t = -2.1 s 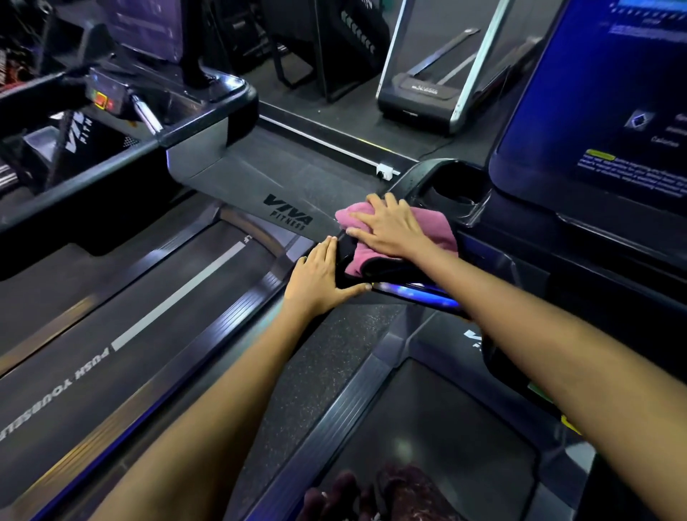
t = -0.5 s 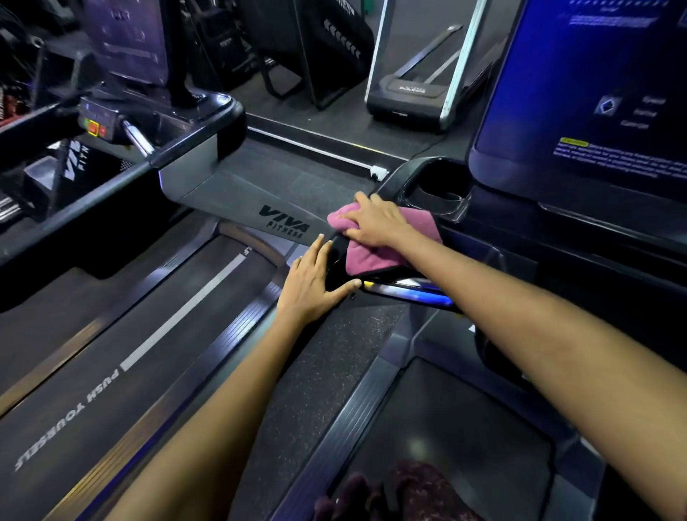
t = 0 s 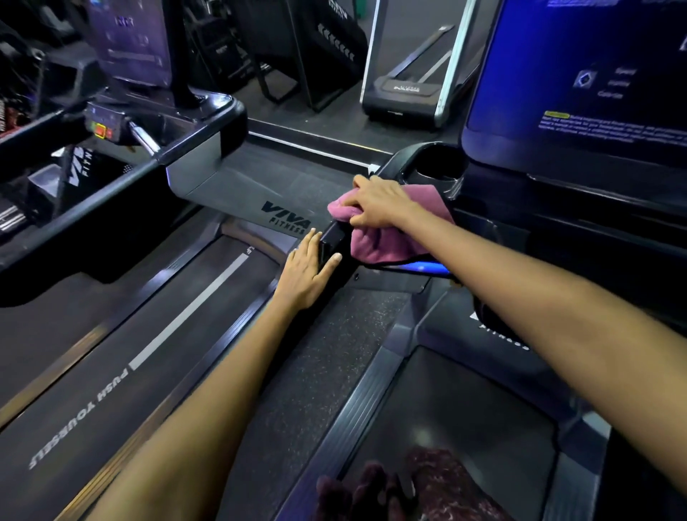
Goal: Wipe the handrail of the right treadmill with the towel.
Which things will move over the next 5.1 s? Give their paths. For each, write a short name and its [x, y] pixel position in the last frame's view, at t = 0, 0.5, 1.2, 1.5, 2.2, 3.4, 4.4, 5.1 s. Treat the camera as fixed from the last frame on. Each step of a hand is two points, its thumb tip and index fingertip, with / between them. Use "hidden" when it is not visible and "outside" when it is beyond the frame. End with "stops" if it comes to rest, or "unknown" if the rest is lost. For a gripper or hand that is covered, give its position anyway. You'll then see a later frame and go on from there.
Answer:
pink towel with black edging: [392, 222] [339, 330] outside outside outside outside [188, 516] outside
left hand: [337, 254]/[318, 231] [279, 346]/[264, 302] outside/[109, 517] outside outside/[138, 476] outside/[137, 473] [153, 506]/[173, 418] [164, 504]/[177, 416]
right hand: [351, 220]/[344, 209] [293, 308]/[292, 280] outside/[199, 488] outside outside [182, 478]/[213, 442] [178, 478]/[223, 425] [167, 495]/[192, 450]

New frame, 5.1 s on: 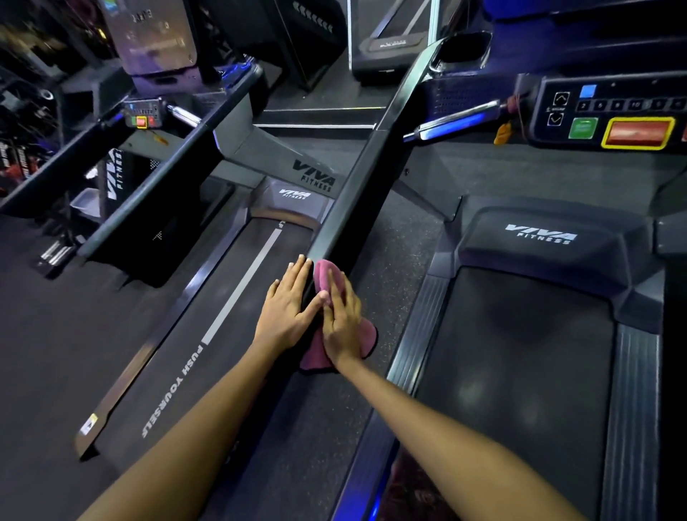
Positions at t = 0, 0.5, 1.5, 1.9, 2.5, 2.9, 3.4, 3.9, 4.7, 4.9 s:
pink towel with black edging: [335, 322] [342, 305] [350, 282] [360, 256] [360, 264] [367, 248] [370, 238] [375, 232] [388, 205] [385, 217]
left hand: [327, 293]/[309, 257] [324, 295]/[310, 261] [346, 253]/[329, 223] [350, 254]/[330, 220] [352, 252]/[332, 219] [351, 253]/[330, 221] [358, 188]/[344, 175] [369, 188]/[349, 171] [378, 183]/[361, 175] [387, 162]/[369, 162]
right hand: [324, 297]/[331, 267] [331, 283]/[342, 256] [341, 253]/[349, 235] [345, 233]/[355, 210] [343, 239]/[354, 216] [358, 215]/[366, 195] [363, 208]/[369, 188] [370, 201]/[377, 182] [390, 171]/[396, 159] [383, 181]/[389, 169]

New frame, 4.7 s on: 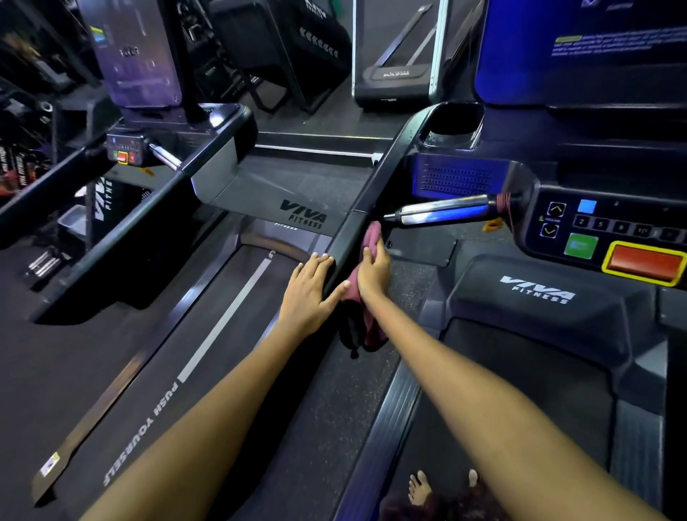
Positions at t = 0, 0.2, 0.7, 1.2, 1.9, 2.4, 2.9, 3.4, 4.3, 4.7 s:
pink towel with black edging: [365, 288] [358, 307] [362, 291] [368, 287] [371, 284] [392, 242] [430, 248] [419, 243] [419, 241] [435, 241]
left hand: [347, 283]/[333, 262] [359, 258]/[343, 246] [364, 256]/[349, 224] [365, 250]/[352, 229] [372, 221]/[360, 205] [364, 233]/[358, 207] [362, 223]/[358, 205] [362, 222]/[357, 204] [375, 228]/[361, 202] [374, 228]/[362, 201]
right hand: [368, 251]/[376, 236] [358, 268]/[367, 250] [366, 253]/[375, 236] [372, 247]/[379, 232] [383, 246]/[378, 248] [374, 188]/[376, 186] [395, 229]/[397, 221] [388, 245]/[392, 195] [385, 239]/[411, 205] [425, 232]/[440, 205]

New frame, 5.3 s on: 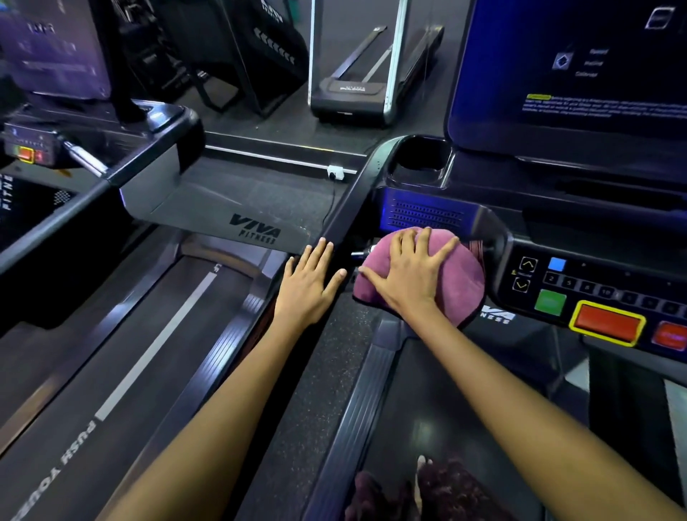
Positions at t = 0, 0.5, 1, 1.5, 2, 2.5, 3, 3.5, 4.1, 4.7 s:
pink towel with black edging: [423, 275] [431, 265] [408, 269] [407, 265] [416, 267] [415, 263] [413, 270] [429, 274] [455, 297] [438, 281]
left hand: [340, 270]/[328, 240] [337, 270]/[327, 241] [342, 274]/[325, 243] [340, 276]/[325, 242] [338, 272]/[323, 243] [339, 269]/[329, 240] [364, 222]/[358, 197] [356, 208]/[352, 190] stops
right hand: [365, 269]/[409, 244] [388, 289]/[378, 242] [359, 278]/[361, 233] [363, 281]/[362, 239] [379, 274]/[365, 254] [352, 267]/[370, 244] [356, 277]/[368, 251] [378, 271]/[389, 243] [439, 251]/[455, 236] [412, 222]/[414, 239]

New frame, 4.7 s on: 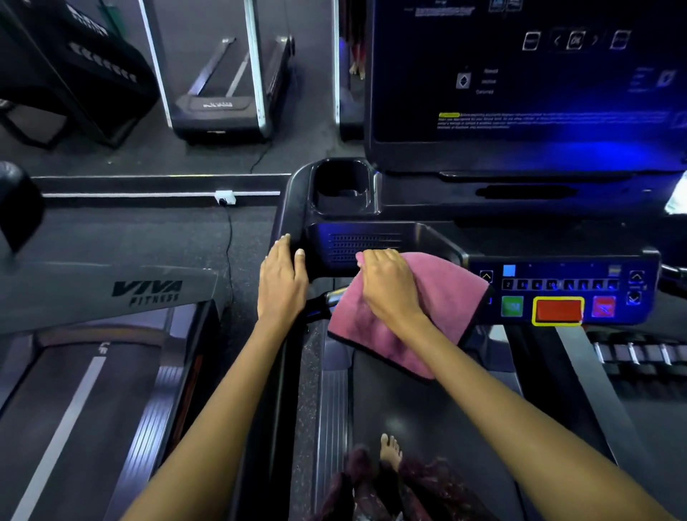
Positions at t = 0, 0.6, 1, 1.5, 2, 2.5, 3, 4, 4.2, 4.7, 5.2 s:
pink towel with black edging: [408, 308] [345, 261] [333, 240] [334, 213] [338, 213] [363, 225] [362, 227] [368, 225] [369, 226] [378, 240] [364, 232]
left hand: [297, 249]/[286, 232] [256, 244]/[246, 233] [267, 236]/[255, 224] [283, 220]/[267, 216] [295, 215]/[275, 214] [280, 204]/[280, 210] [284, 184]/[287, 184] [291, 181]/[292, 178] [290, 180]/[293, 178] [290, 180]/[293, 179] [292, 166]/[297, 179]
right hand: [363, 254]/[368, 270] [285, 237]/[285, 234] [266, 220]/[280, 202] [280, 208]/[284, 183] [287, 205]/[286, 178] [311, 230]/[296, 201] [314, 217]/[315, 189] [321, 200]/[318, 204] [323, 210]/[323, 207] [339, 203]/[350, 211] [343, 176]/[349, 179]

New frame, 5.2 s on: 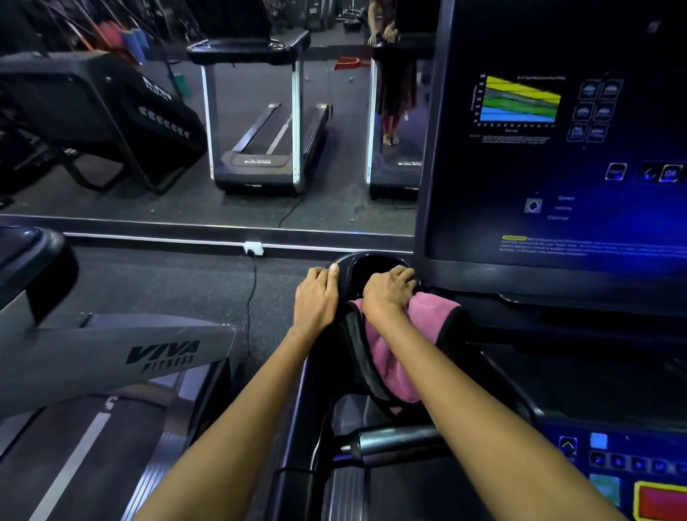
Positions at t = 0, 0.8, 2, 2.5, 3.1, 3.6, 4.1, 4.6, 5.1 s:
pink towel with black edging: [404, 343] [392, 347] [376, 299] [387, 300] [381, 307] [391, 311] stops
left hand: [331, 267]/[333, 275] [321, 256]/[336, 258] [322, 250]/[341, 256] [348, 271]/[338, 254] [333, 266]/[339, 257] [337, 296]/[333, 271] [350, 340]/[321, 296] [351, 340]/[321, 296] [349, 348]/[320, 298]
right hand: [385, 279]/[390, 279] [358, 292]/[389, 286] [338, 261]/[342, 253] [387, 272]/[375, 269] [373, 264]/[374, 270] [368, 273]/[372, 276] [357, 272]/[372, 279] [360, 281]/[368, 285] [356, 287]/[364, 301]

